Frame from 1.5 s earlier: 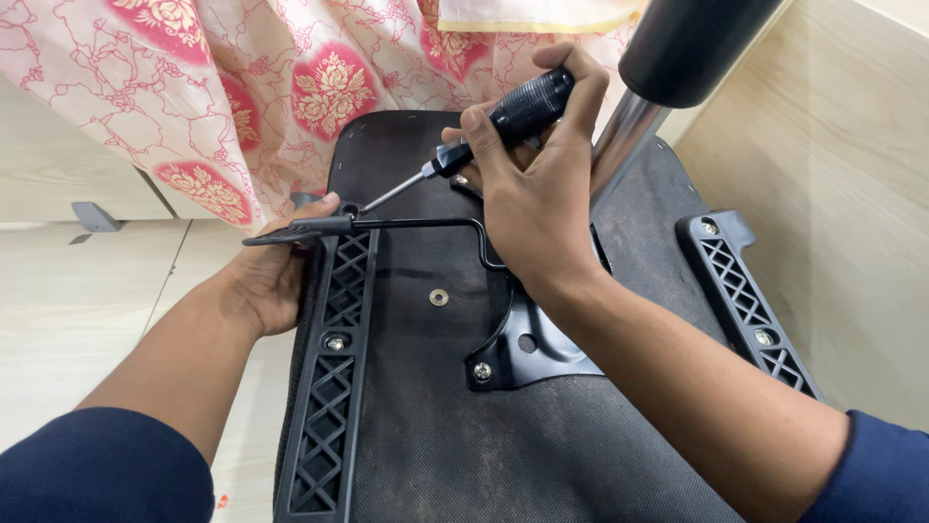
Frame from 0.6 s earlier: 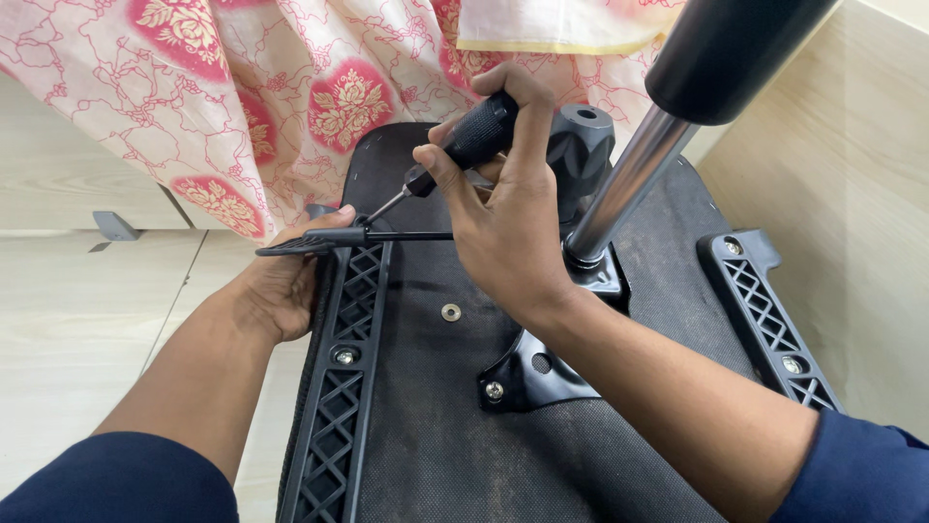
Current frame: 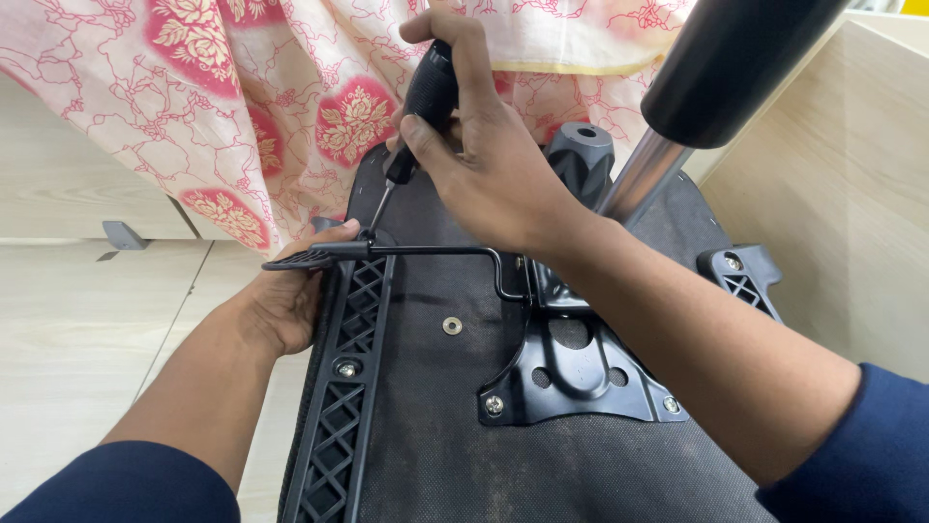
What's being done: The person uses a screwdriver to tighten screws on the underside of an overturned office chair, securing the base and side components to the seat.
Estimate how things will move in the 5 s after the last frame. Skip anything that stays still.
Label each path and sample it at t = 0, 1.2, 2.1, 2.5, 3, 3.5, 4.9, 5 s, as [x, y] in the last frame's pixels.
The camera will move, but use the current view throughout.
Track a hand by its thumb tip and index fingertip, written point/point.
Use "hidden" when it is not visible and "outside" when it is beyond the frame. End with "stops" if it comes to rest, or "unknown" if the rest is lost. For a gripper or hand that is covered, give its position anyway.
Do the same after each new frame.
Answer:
black-handled screwdriver: [417, 128] [370, 107] [385, 114] [374, 113] [370, 115] [391, 116] stops
right hand: [409, 123]/[419, 33] [357, 145]/[351, 87] [362, 141]/[366, 97] [356, 144]/[357, 98] [352, 150]/[355, 105] [371, 142]/[368, 95] [375, 148]/[375, 105] [368, 153]/[365, 121]

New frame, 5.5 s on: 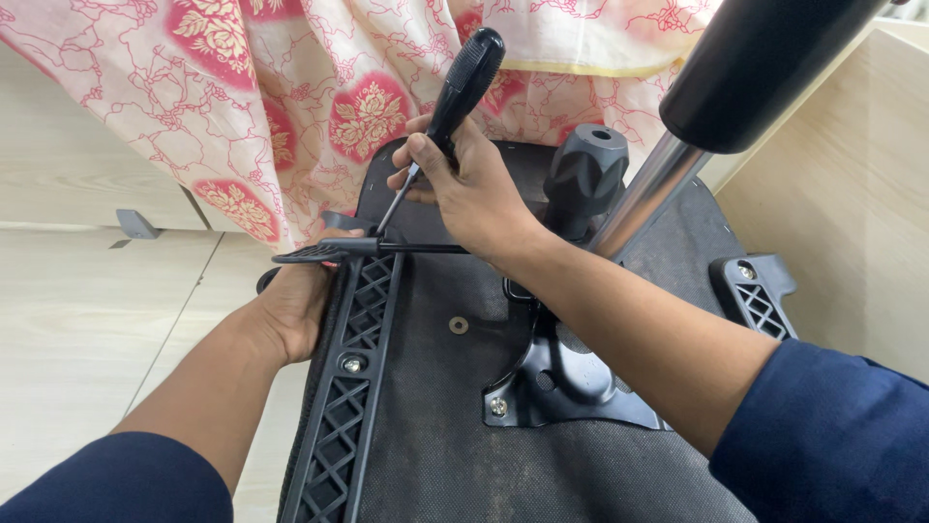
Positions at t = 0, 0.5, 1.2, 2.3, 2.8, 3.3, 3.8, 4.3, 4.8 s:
black-handled screwdriver: [440, 128] [443, 129] [391, 129] [401, 113] [432, 120] [428, 118] [428, 113] [388, 109] [375, 100]
left hand: [359, 231]/[382, 256] [358, 226]/[378, 258] [361, 226]/[382, 253] [293, 167]/[297, 202] [398, 162]/[355, 175] [405, 209]/[392, 204] [395, 213]/[388, 215] [393, 216]/[388, 211] [384, 210]/[382, 215]
right hand: [414, 138]/[411, 131] [417, 137]/[415, 130] [375, 171]/[359, 131] [368, 150]/[376, 148] [394, 141]/[399, 143] [394, 132]/[396, 132] [404, 132]/[392, 127] [366, 153]/[367, 125] [348, 140]/[351, 101]

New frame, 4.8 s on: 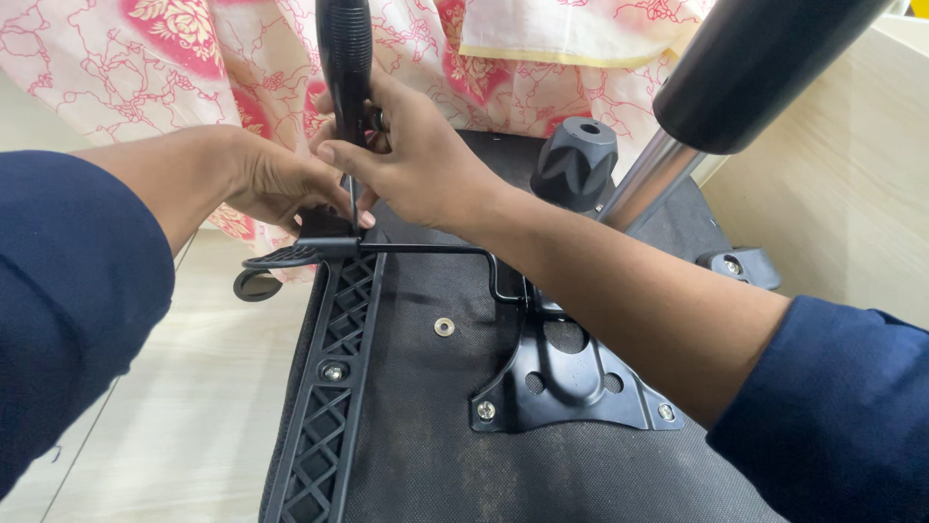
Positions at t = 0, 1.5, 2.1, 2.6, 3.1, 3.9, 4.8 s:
black-handled screwdriver: [350, 108] [342, 115] [367, 120] [355, 123] [359, 121] [358, 116] [345, 124]
left hand: [366, 220]/[365, 224] [359, 222]/[363, 222] [316, 215]/[334, 236] [331, 229]/[358, 258] [329, 231]/[354, 256] [328, 230]/[357, 252] [330, 233]/[361, 260]
right hand: [323, 149]/[325, 109] [321, 162]/[333, 136] [345, 143]/[342, 139] [334, 158]/[330, 110] [334, 171]/[342, 143] [337, 155]/[333, 144] [338, 172]/[345, 157]

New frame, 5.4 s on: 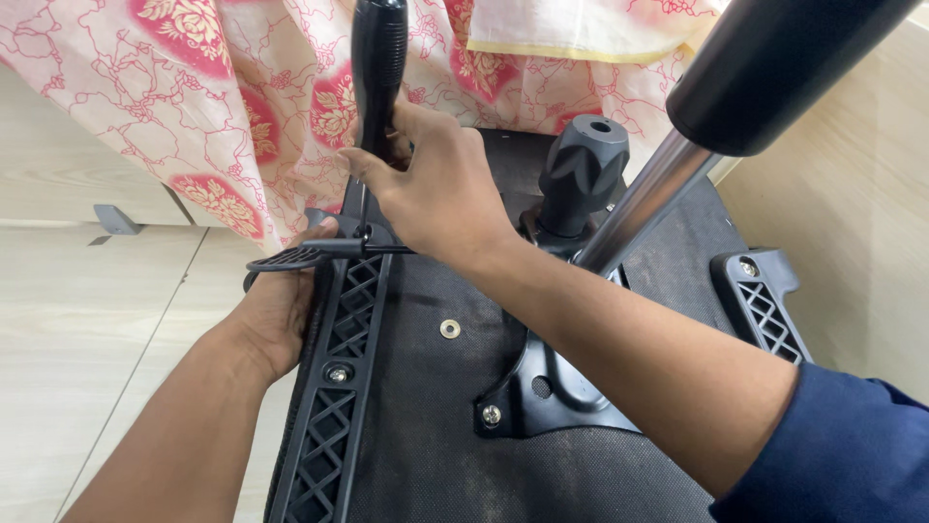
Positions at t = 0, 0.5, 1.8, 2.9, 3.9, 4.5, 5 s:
black-handled screwdriver: [376, 108] [364, 95] [356, 101] [371, 107] [373, 97] stops
left hand: [331, 224]/[359, 242] [303, 216]/[369, 251] [373, 249]/[373, 251] stops
right hand: [349, 156]/[365, 142] [333, 141]/[342, 121] [340, 151]/[336, 102] [332, 130]/[345, 107] [351, 146]/[368, 110] [346, 143]/[364, 93] [358, 146]/[344, 111]

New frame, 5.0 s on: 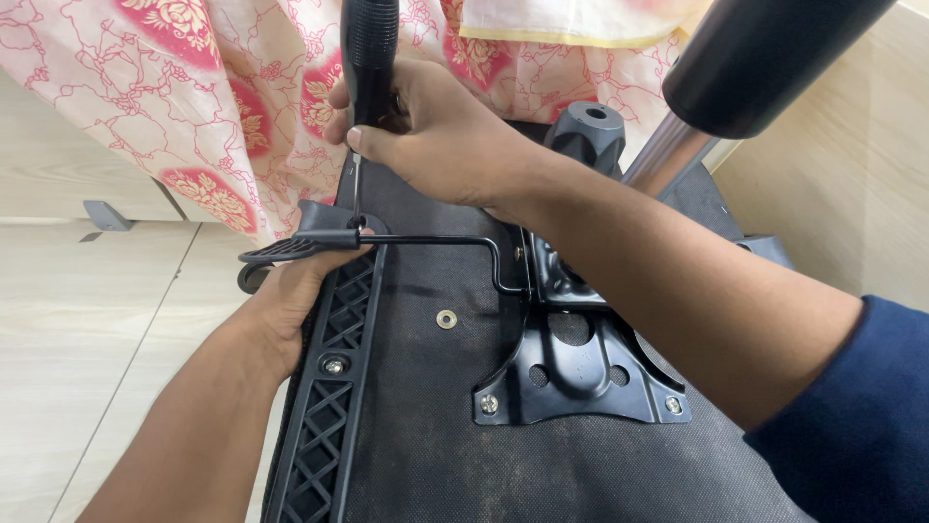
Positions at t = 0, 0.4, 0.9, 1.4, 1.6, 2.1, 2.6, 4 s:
black-handled screwdriver: [367, 90] [352, 93] [348, 98] [403, 107] [396, 105] [373, 99] [355, 100] [367, 90]
right hand: [354, 138]/[339, 103] [342, 157]/[346, 134] [330, 143]/[351, 119] [355, 149]/[377, 144] [363, 148]/[369, 138] [349, 153]/[353, 134] [330, 140]/[355, 128] [346, 131]/[338, 103]

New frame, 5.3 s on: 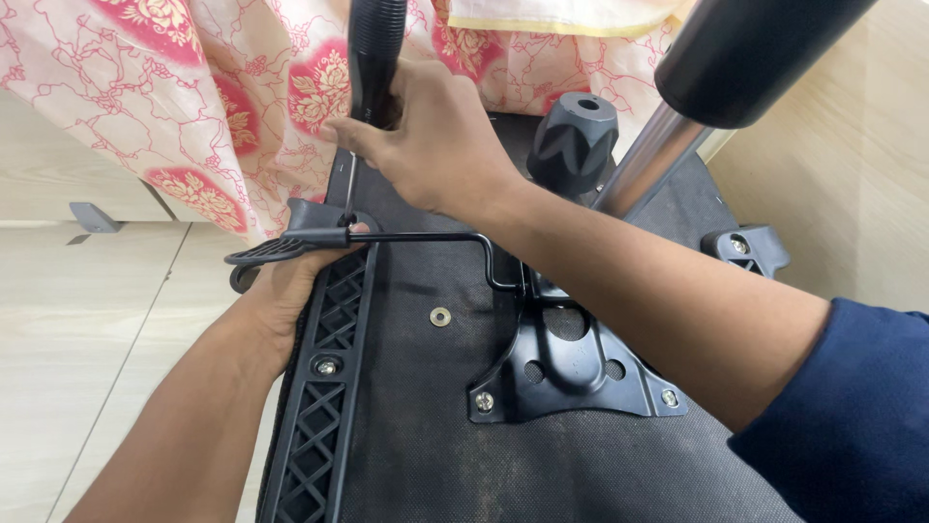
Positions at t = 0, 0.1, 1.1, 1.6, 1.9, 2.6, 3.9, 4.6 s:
black-handled screwdriver: [367, 96] [384, 96] [414, 144] [477, 227] [503, 251] [603, 281] [630, 337] [619, 347]
left hand: [366, 232]/[362, 232] [364, 232]/[363, 233] [352, 264]/[311, 256] [284, 258]/[320, 268] [283, 238]/[332, 275] [285, 274]/[316, 261] [514, 457]/[503, 423] [518, 445]/[500, 421]
right hand: [330, 133]/[364, 127] [340, 130]/[373, 129] [360, 166]/[396, 161] [421, 228]/[447, 205] [449, 259]/[466, 233] [548, 278]/[555, 252] [572, 325]/[575, 346] [541, 359]/[575, 379]

